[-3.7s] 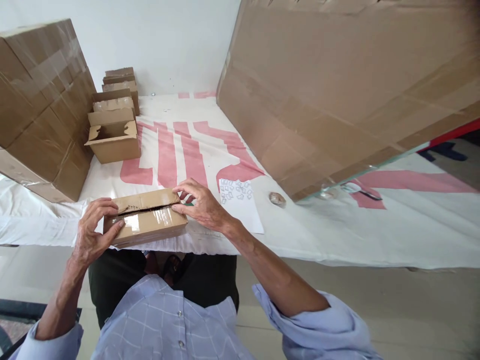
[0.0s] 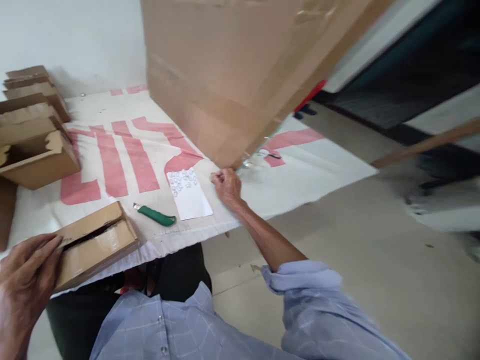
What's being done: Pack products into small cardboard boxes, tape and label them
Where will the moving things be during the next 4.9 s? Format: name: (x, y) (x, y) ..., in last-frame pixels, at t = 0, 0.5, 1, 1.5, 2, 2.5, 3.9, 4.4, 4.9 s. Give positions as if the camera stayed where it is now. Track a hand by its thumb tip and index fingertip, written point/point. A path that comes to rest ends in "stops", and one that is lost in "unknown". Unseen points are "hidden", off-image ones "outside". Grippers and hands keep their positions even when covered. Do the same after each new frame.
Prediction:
right hand: (215, 177)/(215, 180) (208, 178)/(204, 180) (112, 231)/(106, 236) (114, 233)/(111, 240) (113, 230)/(116, 240) (117, 235)/(116, 245) (123, 250)/(117, 256) (119, 235)/(117, 240) (117, 235)/(112, 234)

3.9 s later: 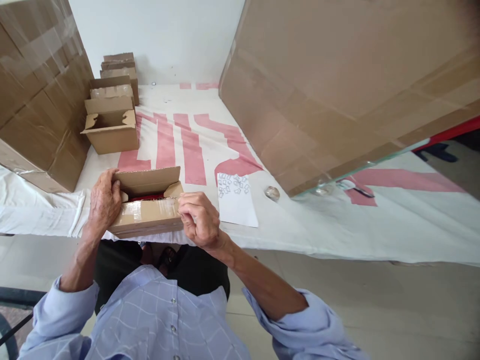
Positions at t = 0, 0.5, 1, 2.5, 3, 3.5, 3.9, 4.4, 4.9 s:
crumpled wad of tape: (272, 193) (272, 193) (272, 193) (272, 193) (277, 181) (276, 180) (206, 236) (178, 274) (173, 309)
left hand: (116, 184)/(120, 172) (118, 186)/(119, 174) (149, 226)/(142, 199) unknown
right hand: (181, 211)/(174, 214) (172, 201)/(169, 204) (171, 200)/(166, 198) (289, 182)/(292, 185) (279, 178)/(287, 180) (273, 184)/(286, 180) (211, 256)/(224, 255) (251, 333)/(238, 326) outside

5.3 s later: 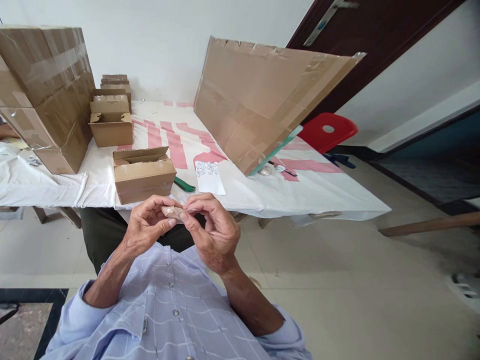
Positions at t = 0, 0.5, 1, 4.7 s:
crumpled wad of tape: (173, 213) (170, 216) (177, 220) (229, 171)
left hand: (180, 223)/(175, 208) (180, 222)/(176, 215) (180, 230)/(183, 223) (113, 164)/(118, 164)
right hand: (183, 212)/(185, 215) (181, 213)/(182, 218) (178, 216)/(182, 219) (196, 162)/(190, 161)

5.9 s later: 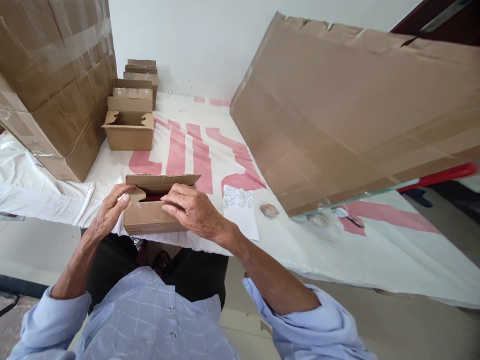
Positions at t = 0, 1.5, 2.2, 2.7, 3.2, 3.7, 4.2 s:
small cardboard box: (156, 205) (159, 210) (165, 218) (167, 212) (166, 211) (173, 228) (173, 228)
red snack packet: hidden hidden (165, 215) (157, 212) (166, 213) (183, 174) (165, 115)
left hand: (130, 195)/(138, 189) (134, 197)/(143, 198) (142, 214)/(143, 191) (137, 204)/(139, 184) (138, 205)/(138, 185) (155, 194)/(149, 160) (144, 135)/(137, 116)
right hand: (164, 204)/(159, 205) (174, 218)/(171, 217) (175, 228)/(173, 234) (179, 217)/(176, 218) (177, 202)/(178, 209) (207, 150)/(203, 162) (202, 122)/(192, 124)

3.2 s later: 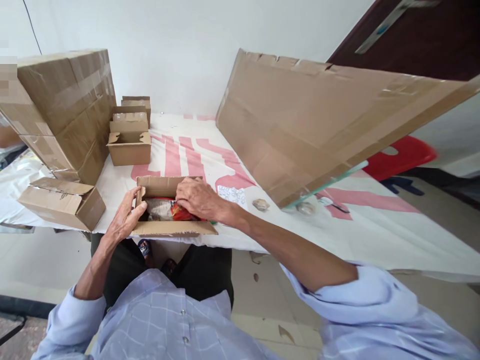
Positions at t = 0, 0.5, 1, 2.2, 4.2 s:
small cardboard box: (169, 208) (176, 216) (176, 216) (176, 216) hidden
red snack packet: (169, 210) (180, 171) (162, 129) (158, 149) hidden
left hand: (145, 203)/(144, 188) (159, 185)/(152, 163) (149, 141)/(142, 131) (146, 143)/(147, 143) (117, 168)/(115, 166)
right hand: (178, 200)/(180, 207) (194, 150)/(194, 161) (187, 131)/(182, 134) (171, 148)/(178, 151) unknown

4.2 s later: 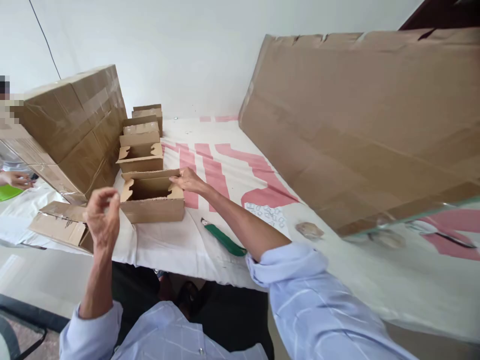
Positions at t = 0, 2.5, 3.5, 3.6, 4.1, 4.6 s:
small cardboard box: (63, 226) (86, 227) (169, 243) (171, 244) (177, 246) (178, 246)
green utility knife: (223, 239) (209, 227) (220, 225) (224, 220) (197, 231) (186, 227)
left hand: (119, 195)/(117, 192) (67, 209)/(58, 216) (139, 260)/(136, 232) (142, 261)/(138, 231) (149, 261)/(143, 228) (150, 261)/(144, 230)

